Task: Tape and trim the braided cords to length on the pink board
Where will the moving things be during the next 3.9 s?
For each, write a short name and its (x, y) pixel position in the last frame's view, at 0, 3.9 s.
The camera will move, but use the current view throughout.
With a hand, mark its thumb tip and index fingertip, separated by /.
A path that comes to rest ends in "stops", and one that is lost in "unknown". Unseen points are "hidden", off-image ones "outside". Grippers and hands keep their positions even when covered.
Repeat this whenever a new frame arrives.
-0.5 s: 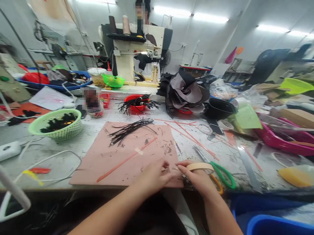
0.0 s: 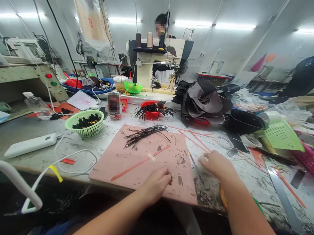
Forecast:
left hand: (169, 177)/(170, 182) (116, 177)/(112, 179)
right hand: (201, 158)/(203, 162) (208, 165)/(208, 169)

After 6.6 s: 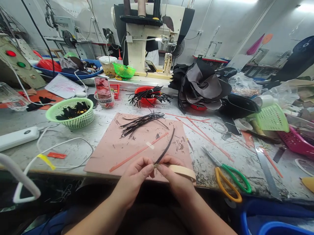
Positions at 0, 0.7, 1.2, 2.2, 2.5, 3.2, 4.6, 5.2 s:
masking tape roll: (183, 172) (185, 169) (185, 167) (184, 185) (197, 147) (197, 132) stops
scissors with yellow and green handles: (224, 173) (224, 173) (224, 173) (224, 173) (224, 173) (224, 173) (188, 205) (183, 201)
black braided cord: (167, 148) (173, 160) (174, 157) (151, 156) (151, 152) (173, 140) (174, 153) (176, 151)
left hand: (154, 163)/(152, 170) (158, 167)/(157, 174) (160, 167)/(160, 176) (159, 168)/(153, 175) (155, 169)/(149, 173) (165, 173)/(159, 179) (162, 173)/(157, 173) (160, 170)/(156, 170)
right hand: (156, 166)/(158, 166) (157, 166)/(158, 167) (160, 168)/(159, 169) (163, 164)/(158, 169) (182, 143)/(175, 135) (182, 145)/(179, 147) (185, 220)/(173, 197) (180, 213)/(166, 192)

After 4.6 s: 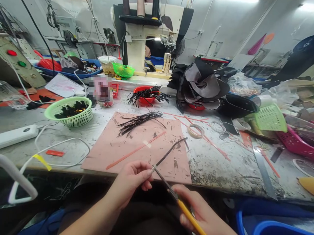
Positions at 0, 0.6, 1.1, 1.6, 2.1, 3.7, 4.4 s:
scissors with yellow and green handles: (180, 202) (175, 198) (220, 173) (220, 170) stops
black braided cord: (169, 151) (171, 150) (171, 145) (160, 150) (134, 121) hidden hidden
left hand: (156, 171)/(152, 171) (154, 169)/(150, 169) (140, 159)/(138, 165) (143, 163)/(146, 168) (109, 149)/(113, 156) unknown
right hand: (176, 217)/(167, 195) (172, 210)/(161, 191) (214, 172)/(221, 168) (176, 146)/(170, 144) (146, 115)/(142, 114) (166, 134)/(163, 134) (165, 143)/(166, 136)

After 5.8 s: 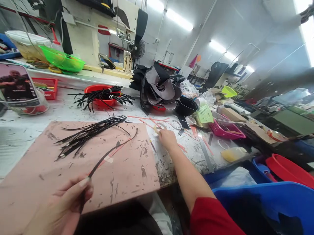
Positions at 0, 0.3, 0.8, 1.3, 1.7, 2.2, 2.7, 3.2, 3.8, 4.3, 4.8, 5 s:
masking tape roll: (160, 129) (158, 144) (145, 180) (147, 195) (153, 197) (171, 188) (149, 195) (149, 195) (149, 190) (152, 189) (145, 190) (145, 188)
black braided cord: (113, 149) (127, 150) (137, 156) (135, 163) (129, 158) (128, 157) (132, 156) (130, 157) (136, 166) (141, 170) (140, 167) (147, 161)
left hand: (90, 179)/(86, 178) (120, 169)/(120, 167) (129, 182)/(126, 187) (127, 192)/(122, 200) (122, 195)/(117, 201) (114, 188)/(110, 192) (117, 190)/(115, 193) (117, 190)/(115, 194) (120, 194)/(112, 198) (119, 194)/(115, 200) (117, 202)/(109, 204) (119, 197)/(115, 203)
right hand: (160, 134)/(157, 133) (167, 140)/(161, 136) (139, 180)/(145, 170) (139, 190)/(142, 188) (130, 193)/(127, 190) (140, 179)/(136, 181) (119, 192)/(126, 187) (119, 189)/(125, 186) (120, 195)/(118, 190) (121, 188)/(117, 188) (116, 201)/(116, 200) (117, 199)/(120, 197)

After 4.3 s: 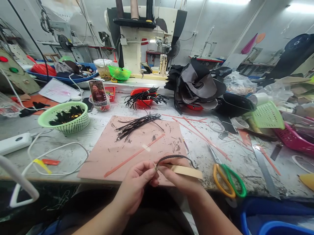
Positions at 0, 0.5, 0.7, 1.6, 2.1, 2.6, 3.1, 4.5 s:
masking tape roll: (187, 172) (183, 167) (183, 166) (196, 152) (199, 133) stops
scissors with yellow and green handles: (223, 172) (223, 172) (223, 172) (223, 172) (223, 172) (221, 171) (171, 204) (210, 170)
black braided cord: (176, 156) (175, 153) (182, 149) (177, 142) (159, 139) (156, 142) (152, 146) (155, 149)
left hand: (158, 168)/(155, 172) (158, 172)/(151, 173) (159, 170)/(155, 175) (157, 168)/(153, 174) (154, 165)/(150, 172) (153, 167)/(145, 174) (143, 173)/(141, 180) (146, 178)/(144, 178)
right hand: (159, 166)/(156, 166) (156, 172)/(155, 172) (157, 170)/(158, 172) (179, 148)/(175, 151) (197, 134)/(201, 137) (229, 178)/(230, 166) (174, 219)/(166, 197) (204, 168)/(212, 164)

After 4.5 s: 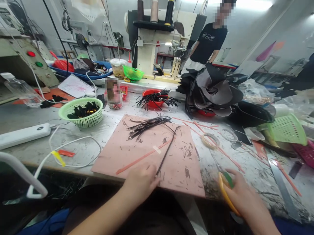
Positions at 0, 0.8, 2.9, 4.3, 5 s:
masking tape roll: (210, 140) (210, 140) (210, 140) (214, 136) (204, 183)
scissors with yellow and green handles: (224, 180) (236, 178) stops
black braided cord: hidden hidden (147, 161) (156, 147) (170, 151)
left hand: (157, 179)/(155, 178) (145, 154)/(144, 147) (117, 179)/(118, 181) (143, 155)/(139, 157) (173, 171)/(168, 173)
right hand: (217, 176)/(224, 173) (171, 161)/(166, 159) (180, 151)/(175, 142) (209, 139)/(207, 138) (183, 180)/(192, 172)

